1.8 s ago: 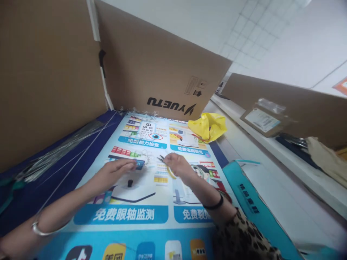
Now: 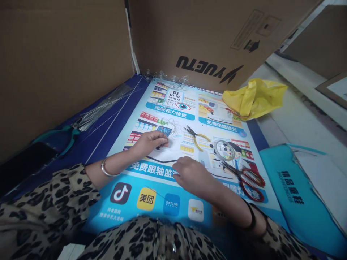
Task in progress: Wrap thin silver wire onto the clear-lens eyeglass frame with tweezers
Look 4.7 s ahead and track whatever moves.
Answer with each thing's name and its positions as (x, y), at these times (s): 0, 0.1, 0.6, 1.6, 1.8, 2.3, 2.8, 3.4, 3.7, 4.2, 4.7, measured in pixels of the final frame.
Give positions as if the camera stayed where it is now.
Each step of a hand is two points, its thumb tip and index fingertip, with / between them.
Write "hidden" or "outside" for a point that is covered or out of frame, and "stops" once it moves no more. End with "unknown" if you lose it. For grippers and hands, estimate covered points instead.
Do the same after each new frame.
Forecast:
left hand: (167, 140)/(168, 144) (166, 138)/(166, 141) (164, 139)/(165, 143) (166, 143)/(168, 145) (166, 144)/(169, 146) (170, 150)/(172, 153) (173, 149)/(175, 151) (175, 150)/(175, 153) (174, 148)/(175, 150) (176, 152)/(179, 155) (175, 149)/(175, 155)
right hand: (177, 170)/(176, 170) (179, 174)/(177, 176) (165, 197)/(168, 193) (172, 177)/(166, 177) (180, 162)/(178, 163) (179, 154)/(176, 157) (175, 152)/(174, 155) (175, 152)/(177, 159) (183, 148)/(179, 152) (188, 146)/(183, 145) (217, 127)/(212, 132)

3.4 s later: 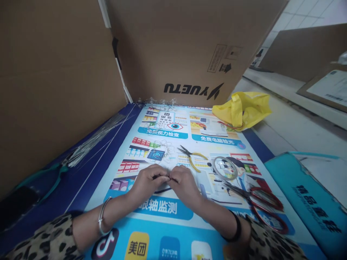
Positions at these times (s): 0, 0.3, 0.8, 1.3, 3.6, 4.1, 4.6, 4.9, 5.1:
bunch of thin silver wires: (169, 177) (168, 171) (171, 175) (169, 171) (177, 174) (177, 174) (176, 171) (174, 168) (172, 168)
left hand: (167, 177)/(167, 180) (166, 174)/(168, 177) (169, 179)/(173, 181) (167, 176)/(168, 183) (71, 170)/(74, 173) (73, 170)/(78, 166) (47, 178)/(62, 169) (121, 173)/(127, 170) (170, 165)/(169, 166)
right hand: (169, 178)/(172, 186) (176, 173)/(172, 178) (178, 172)/(173, 171) (203, 147)/(200, 153) (181, 173)/(180, 169) (180, 173)/(180, 168) (181, 168)/(179, 170) (179, 165)/(175, 166) (173, 168)/(173, 175)

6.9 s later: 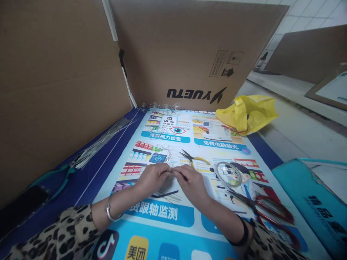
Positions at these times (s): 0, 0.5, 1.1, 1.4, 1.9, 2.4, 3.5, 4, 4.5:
bunch of thin silver wires: (172, 172) (170, 170) (168, 179) (164, 188) (164, 190) (163, 189) (166, 202) (162, 202) (166, 206)
left hand: (168, 173)/(170, 177) (169, 173)/(167, 179) (133, 169)/(139, 168) (89, 179)/(91, 179) (88, 176)/(89, 177) (89, 173)/(89, 175) (162, 199)/(163, 202) (160, 198)/(162, 199) (159, 205)/(162, 207)
right hand: (176, 172)/(171, 172) (171, 168)/(169, 170) (171, 174)/(169, 171) (167, 180)/(166, 178) (166, 182)/(164, 182) (167, 181)/(165, 181) (174, 199)/(173, 205) (172, 204)/(169, 207) (174, 211)/(172, 213)

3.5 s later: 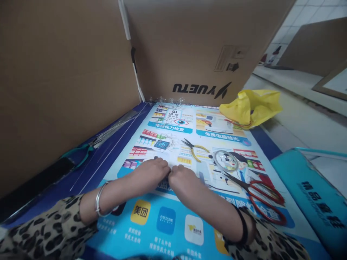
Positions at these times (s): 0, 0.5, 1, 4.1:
right hand: (174, 176)/(173, 182) (173, 181)/(170, 183) (174, 186)/(172, 187) (178, 185)/(180, 189)

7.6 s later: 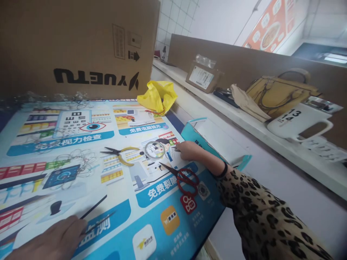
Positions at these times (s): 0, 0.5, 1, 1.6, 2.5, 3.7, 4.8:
bunch of thin silver wires: hidden hidden (88, 219) (88, 206) (91, 205) (100, 198) (97, 223)
right hand: (183, 154)/(178, 152) (169, 152)/(166, 153) (134, 177)/(137, 185) (120, 187)/(120, 188) (95, 207)/(105, 214) (96, 205)/(106, 211) (82, 238)/(95, 236)

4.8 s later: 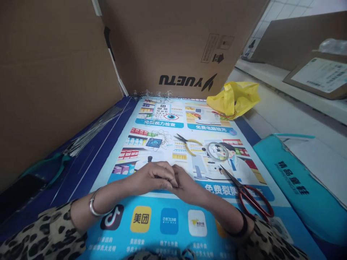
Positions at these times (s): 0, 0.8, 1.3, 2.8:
bunch of thin silver wires: (173, 181) (174, 181) (170, 171) (164, 165)
left hand: (174, 185)/(179, 187) (173, 185)/(178, 186) (170, 173)/(172, 174) (165, 161)/(164, 160)
right hand: (163, 184)/(168, 189) (161, 186)/(174, 187) (174, 177)/(173, 179) (174, 178)/(175, 183)

